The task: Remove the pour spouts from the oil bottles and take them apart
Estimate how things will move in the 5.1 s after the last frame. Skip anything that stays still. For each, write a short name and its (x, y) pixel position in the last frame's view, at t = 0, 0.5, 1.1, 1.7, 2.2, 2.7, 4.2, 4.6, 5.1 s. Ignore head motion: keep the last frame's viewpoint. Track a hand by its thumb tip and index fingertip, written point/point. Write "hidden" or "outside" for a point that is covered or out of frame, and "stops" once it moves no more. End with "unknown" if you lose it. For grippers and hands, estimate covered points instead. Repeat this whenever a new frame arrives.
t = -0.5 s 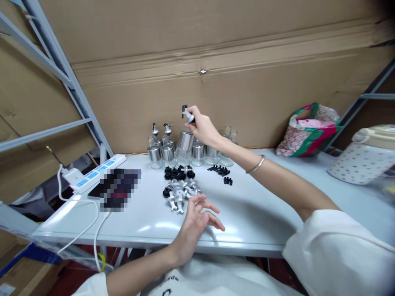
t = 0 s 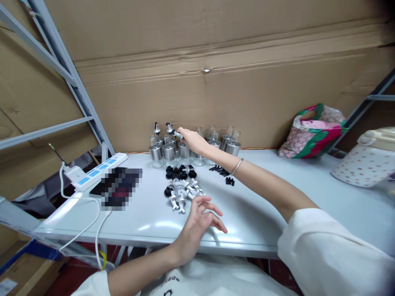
silver pour spout: (179, 134) (199, 152) (206, 201) (208, 208) (217, 224) (211, 213) (211, 210) (212, 210) (209, 207)
black spout lever cap: (190, 125) (194, 143) (203, 192) (209, 197) (217, 193) (230, 165) (226, 170) (226, 170) hidden
left hand: (210, 212)/(210, 203) (209, 208)/(208, 198) (210, 207)/(210, 200) (214, 209)/(211, 215) (229, 229)/(218, 223) (223, 219)/(215, 217) (206, 203)/(214, 208) (208, 204)/(213, 207) (207, 203)/(211, 206)
right hand: (182, 139)/(177, 134) (189, 158)/(196, 154) (206, 213)/(199, 191) (210, 209)/(206, 195) (221, 186)/(214, 194) (228, 165)/(232, 166) (216, 183)/(221, 195) (230, 169)/(233, 171) (242, 182)/(238, 182)

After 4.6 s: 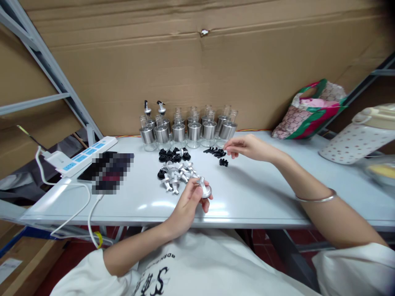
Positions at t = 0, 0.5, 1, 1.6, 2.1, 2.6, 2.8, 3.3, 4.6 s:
silver pour spout: (205, 190) (203, 188) (206, 192) (199, 188) (207, 191) (206, 190) (203, 191) (200, 159) (198, 162)
black rubber stopper: hidden hidden hidden hidden (200, 194) (198, 190) (193, 192) (158, 175) (141, 160)
left hand: (201, 185)/(206, 187) (200, 184)/(204, 186) (207, 193)/(201, 187) (196, 178)/(194, 188) (202, 183)/(191, 189) (198, 191)/(187, 193) (193, 200)/(188, 208) (157, 183)/(159, 180) (142, 161)/(146, 161)
right hand: (225, 150)/(228, 152) (235, 163)/(231, 163) (231, 160)/(227, 159) (206, 187)/(203, 182) (210, 198)/(215, 187) (211, 198)/(213, 191) (208, 194)/(209, 191) (202, 157)/(206, 165) (199, 152)/(197, 154)

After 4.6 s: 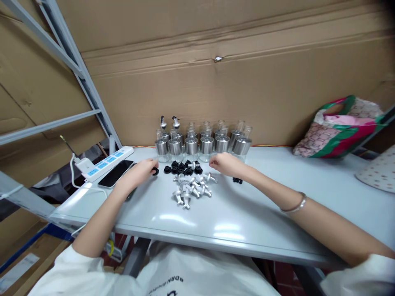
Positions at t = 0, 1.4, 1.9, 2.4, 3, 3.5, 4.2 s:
glass oil bottle with steel sleeve: (177, 137) (177, 137) (177, 138) (191, 97) (214, 208) (225, 236) (222, 222)
silver pour spout: (176, 123) (176, 123) (175, 123) (205, 63) (219, 174) (223, 179) (230, 166)
black spout lever cap: (175, 118) (175, 118) (173, 118) (211, 44) (220, 163) (221, 161) (248, 157)
left hand: (156, 171)/(159, 172) (189, 200)/(191, 180) (184, 192)/(187, 182) (175, 180)/(172, 168) (231, 226)/(216, 194) (237, 278)/(240, 238) (241, 258)/(233, 223)
right hand: (211, 166)/(209, 168) (191, 185)/(192, 167) (171, 122)/(173, 119) (200, 42)/(196, 41) (201, 178)/(211, 166) (218, 179)/(221, 179) (236, 149)/(233, 160)

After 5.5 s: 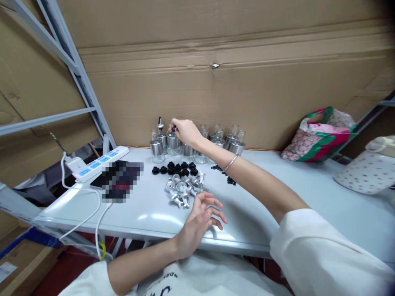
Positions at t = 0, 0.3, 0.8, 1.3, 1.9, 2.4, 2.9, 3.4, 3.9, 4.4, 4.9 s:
silver pour spout: (175, 128) (171, 136) (187, 159) (205, 197) (211, 206) (210, 206) (207, 204) (204, 209) (209, 210) (210, 208) (209, 204)
black spout lever cap: (174, 128) (170, 136) (185, 158) (207, 187) (215, 194) (228, 163) (226, 168) hidden hidden hidden hidden
left hand: (210, 211)/(212, 199) (211, 210)/(213, 201) (205, 198)/(203, 190) (200, 191)/(207, 197) (217, 208)/(216, 215) (213, 202)/(214, 208) (206, 194)/(213, 206) (204, 198)/(212, 216) (211, 202)/(215, 213) (211, 201)/(216, 209) (203, 192)/(217, 205)
right hand: (175, 130)/(170, 128) (170, 136)/(171, 135) (183, 161)/(182, 160) (207, 201)/(200, 186) (222, 201)/(210, 196) (229, 160)/(234, 169) (227, 158)/(227, 160) (211, 198)/(204, 198) (225, 168)/(226, 176) (233, 177)/(241, 180) (226, 170)/(226, 170)

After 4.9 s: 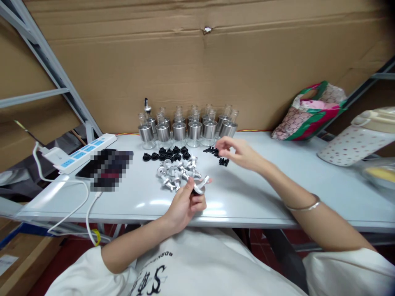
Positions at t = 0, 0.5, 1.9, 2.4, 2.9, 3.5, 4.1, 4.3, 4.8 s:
glass oil bottle with steel sleeve: (151, 123) (151, 123) (151, 123) (151, 123) (151, 123) (150, 123) (137, 92) (155, 104) (224, 191)
silver pour spout: (201, 186) (200, 188) (195, 171) (165, 171) (152, 185) (156, 187) hidden hidden hidden
silver pour spout: (147, 107) (147, 107) (147, 107) (147, 107) (147, 107) (147, 108) (121, 56) (142, 58) (207, 140)
black rubber stopper: (195, 192) (191, 189) (155, 174) (152, 161) (156, 162) stops
left hand: (194, 175)/(208, 186) (197, 174)/(201, 176) (154, 180)/(153, 180) (148, 166)/(153, 162) (153, 162)/(160, 159) (148, 104)/(145, 105) (120, 49)/(125, 58) (146, 38)/(147, 55) (219, 151)/(224, 144)
right hand: (217, 152)/(217, 152) (206, 200)/(200, 185) (201, 162)/(210, 174) (167, 170)/(164, 170) (151, 191)/(153, 185) (176, 184)/(179, 162) (193, 154)/(195, 137) (204, 150)/(206, 132) (229, 204)/(202, 189)

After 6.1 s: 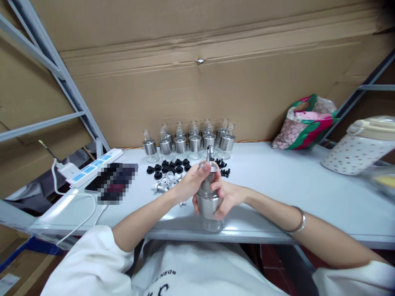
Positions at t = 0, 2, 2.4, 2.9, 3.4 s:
glass oil bottle with steel sleeve: (209, 204) (154, 138) stops
silver pour spout: (210, 163) (136, 133) (197, 172) (199, 182) (198, 179)
left hand: (208, 163)/(215, 177) (148, 131)/(146, 132) (203, 182)/(199, 173) (206, 194)/(199, 181) (203, 192)/(199, 178)
right hand: (216, 226)/(202, 210) (168, 168)/(154, 154) (199, 179)/(199, 164) (203, 190)/(201, 172) (204, 183)/(206, 178)

